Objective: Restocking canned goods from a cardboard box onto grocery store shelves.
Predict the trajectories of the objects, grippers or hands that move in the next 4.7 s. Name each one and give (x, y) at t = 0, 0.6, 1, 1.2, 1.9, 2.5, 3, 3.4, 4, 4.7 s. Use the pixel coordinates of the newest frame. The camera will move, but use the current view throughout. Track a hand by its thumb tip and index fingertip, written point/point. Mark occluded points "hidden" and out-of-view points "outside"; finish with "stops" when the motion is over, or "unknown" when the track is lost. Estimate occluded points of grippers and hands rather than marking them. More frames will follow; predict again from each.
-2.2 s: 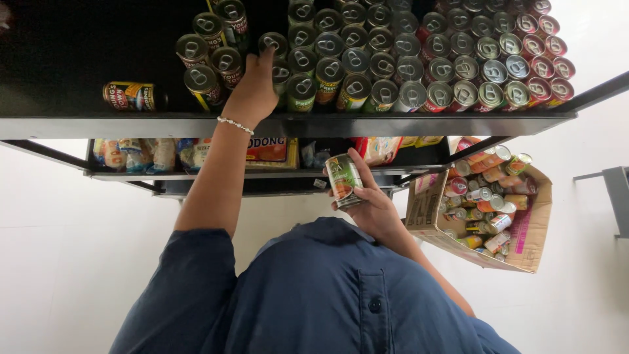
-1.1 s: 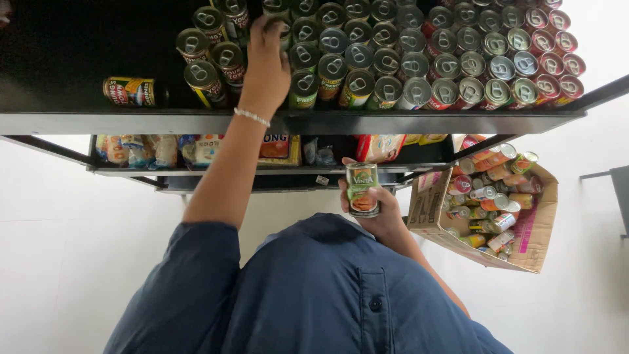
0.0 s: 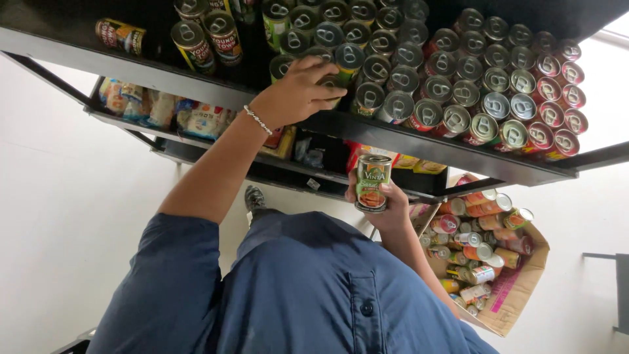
green Vinta can: (372, 183) (367, 181) (369, 185) (374, 186) (365, 176) (368, 177) (366, 180) (369, 181) (372, 175) (405, 131)
orange and yellow can: (316, 57) (326, 69) (320, 69) (309, 66) (308, 87) (308, 102) stops
yellow-green can with bluish lid: (347, 63) (356, 73) (350, 72) (350, 72) (347, 74) (335, 99) stops
left hand: (329, 108)/(342, 94) (361, 119)/(345, 114) (352, 124)/(330, 116) (349, 111)/(331, 107) (344, 89)/(345, 83) (340, 67)/(350, 37) (343, 66)/(347, 58) (352, 80)/(364, 56) (353, 41)/(352, 36) (397, 119)/(431, 92)
right hand: (385, 187)/(358, 156) (380, 186)/(352, 151) (382, 188)/(355, 154) (385, 189)/(360, 157) (377, 181)/(352, 147) (380, 179)/(355, 147) (377, 183)/(352, 151) (381, 182)/(356, 151) (385, 177)/(359, 145) (443, 108)/(399, 103)

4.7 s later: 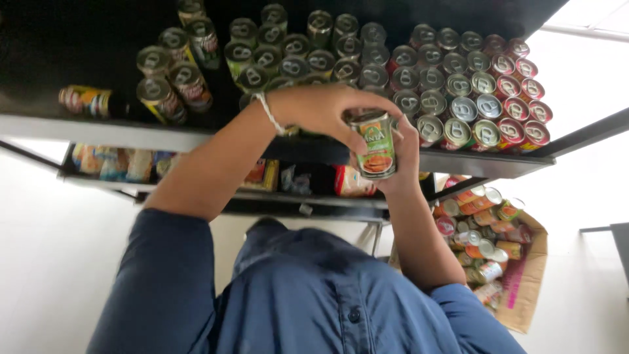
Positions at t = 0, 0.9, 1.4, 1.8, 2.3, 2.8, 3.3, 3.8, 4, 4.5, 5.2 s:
green Vinta can: (374, 145) outside (334, 36) stops
green Fresca can: (238, 118) (238, 118) (238, 118) (274, 100) (273, 133) (271, 132) (263, 130) stops
orange and yellow can: (278, 130) (278, 130) (278, 130) (278, 130) (314, 146) (310, 142) (306, 137) (302, 133) stops
left hand: (365, 136)/(391, 106) (359, 15)/outside (340, 52)/(345, 36) (281, 111)/(284, 78) (279, 150)/(298, 102) (280, 149)/(297, 106) (313, 91)/(321, 74) (324, 70)/(314, 72) (327, 77)/(317, 54) (324, 51)/(327, 41) (303, 84)/(324, 69)
right hand: (405, 118)/(364, 119) (347, 87)/(352, 64) (336, 108)/(342, 88) (314, 143)/(329, 96) (305, 153)/(312, 109) (297, 141)/(310, 99) (299, 148)/(318, 96) (290, 152)/(310, 105) (289, 151)/(310, 105) (290, 131)/(311, 88) (289, 120)/(303, 94)

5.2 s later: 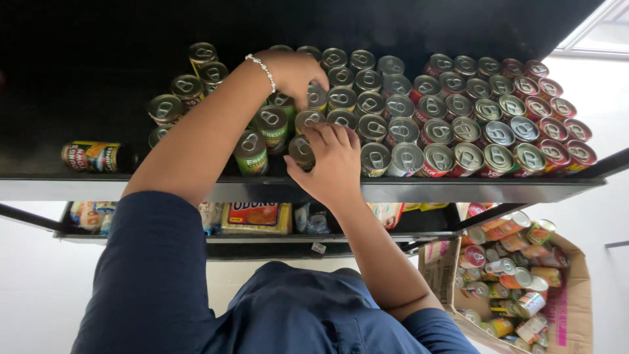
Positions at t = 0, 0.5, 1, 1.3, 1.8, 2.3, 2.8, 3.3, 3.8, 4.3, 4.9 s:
green-label can: (248, 117) (248, 117) (248, 117) (248, 117) (248, 117) (248, 117) (248, 117) (248, 117) hidden hidden (261, 81)
green Fresca can: (251, 152) (251, 152) (251, 152) (251, 152) (251, 154) (252, 156) (253, 158) (273, 163) (252, 161) stops
orange and yellow can: (302, 152) (302, 152) (302, 152) (302, 152) (318, 163) (315, 139) (307, 130) stops
left hand: (298, 111)/(321, 92) (306, 94)/(318, 83) (294, 148)/(313, 122) (301, 135)/(320, 112) (310, 188)/(321, 148) (306, 148)/(329, 120) (265, 174)/(232, 139) (285, 172)/(259, 139) (247, 109)/(256, 67) (255, 92)/(259, 47) (249, 95)/(257, 53)
right hand: (288, 160)/(304, 129) (296, 170)/(310, 152) (305, 192)/(314, 189) (308, 198)/(318, 196) (357, 186)/(360, 177) (340, 196)/(345, 177) (341, 194)/(348, 175) (341, 196)/(349, 179) (257, 179)/(266, 132) (265, 162)/(270, 120) (265, 163)/(282, 120)

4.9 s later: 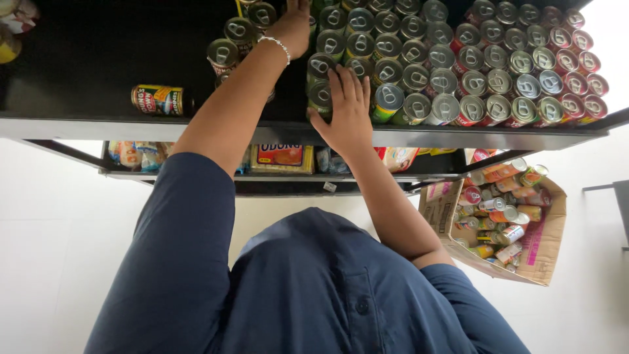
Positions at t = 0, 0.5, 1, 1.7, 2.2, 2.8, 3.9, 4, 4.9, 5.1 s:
green-label can: (311, 28) (295, 36) (295, 36) hidden hidden hidden hidden hidden hidden hidden
small brown-orange can: hidden hidden hidden hidden (421, 273) (390, 263) stops
dark green can with food picture: hidden hidden hidden hidden hidden hidden (412, 239) (414, 243) (426, 259) (426, 259)
left hand: (292, 41)/outside (311, 66)/(295, 56) (307, 84)/(308, 77) (427, 287)/(447, 288) (408, 275)/(410, 276) (377, 263)/(388, 265) (421, 241)/(413, 239) (428, 244)/(420, 241) (399, 269)/(411, 255) (409, 247)/(419, 240)
right hand: (313, 111)/(333, 70) (353, 99)/(380, 63) (341, 112)/(365, 78) (422, 287)/(421, 281) (437, 310)/(435, 307) (402, 281)/(407, 277) (418, 266)/(430, 265) (419, 267)/(428, 264) (405, 253)/(418, 255) (407, 256)/(422, 253)

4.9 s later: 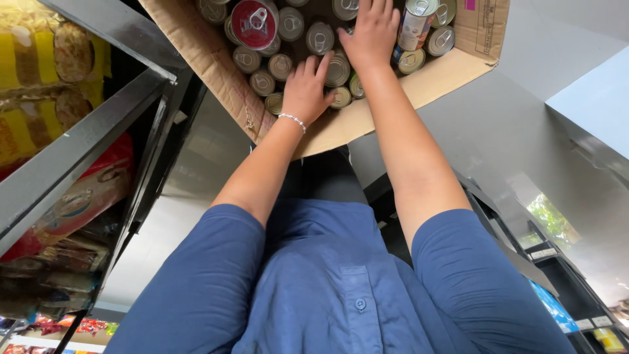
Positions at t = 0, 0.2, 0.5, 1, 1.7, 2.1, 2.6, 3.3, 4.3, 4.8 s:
bright green can with yellow rim: hidden hidden (362, 13) (399, 80) (416, 129) (423, 129) (423, 125) (424, 136) outside outside
bright green can with yellow rim: hidden hidden hidden hidden (388, 101) (398, 100) (396, 98) (395, 108) outside outside
green can with orange food picture: hidden hidden hidden hidden hidden hidden hidden (378, 115) outside outside
left hand: (334, 91)/(329, 48) (314, 34)/outside outside unknown
right hand: (339, 25)/outside (342, 33)/outside (354, 34)/(385, 7) (421, 78)/(395, 52) (435, 132)/(398, 118) (453, 130)/(411, 113) (445, 129)/(403, 114) (447, 137)/(404, 118) outside outside

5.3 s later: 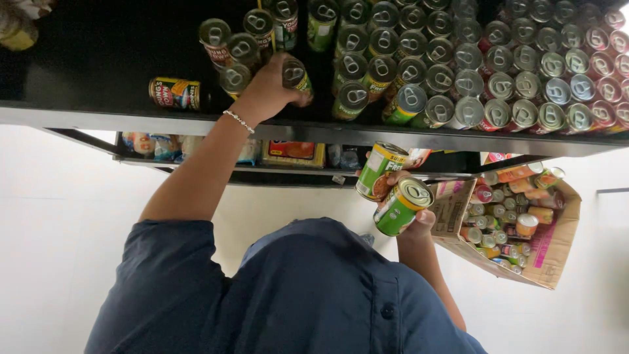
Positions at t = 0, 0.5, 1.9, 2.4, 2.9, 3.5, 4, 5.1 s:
dark Young's Town can: (235, 81) (235, 81) (198, 86) (153, 106) (153, 106) (153, 106) (153, 106) hidden
dark Young's Town can: hidden hidden (204, 60) (180, 65) (180, 65) (180, 65) (180, 65) hidden
dark Young's Town can: (244, 50) (244, 50) (280, 37) (249, 37) (138, 31) (138, 31) (138, 31) hidden
dark Young's Town can: (259, 28) (259, 28) (303, 18) (252, 11) (177, 25) (177, 25) (177, 25) hidden
dark Young's Town can: (285, 20) (285, 20) (284, 1) outside outside outside outside hidden
yellow and black Young's Town can: (176, 93) (176, 93) (155, 96) (104, 131) (104, 131) (104, 131) (104, 131) hidden
bright green can with yellow rim: (403, 206) (389, 200) (376, 185) (374, 179) (356, 148) (308, 124) (304, 122) hidden
bright green can with yellow rim: (380, 172) (362, 168) (349, 153) (348, 147) (334, 111) (283, 76) (282, 85) hidden
green can with orange food picture: (296, 81) (291, 95) (291, 95) (291, 95) (291, 95) (291, 95) hidden hidden
left hand: (302, 99)/(288, 54) (304, 61)/(288, 35) (331, 24)/(330, 16) outside/(276, 4) (284, 0)/(287, 12) (281, 91)/(269, 48) (278, 103)/(282, 61) (464, 306)/(467, 305)
right hand: (422, 215)/(390, 182) (409, 203)/(372, 175) (395, 186)/(360, 162) (391, 181)/(359, 156) (363, 152)/(343, 116) (303, 136)/(297, 95) (295, 138)/(302, 101) (462, 309)/(464, 305)

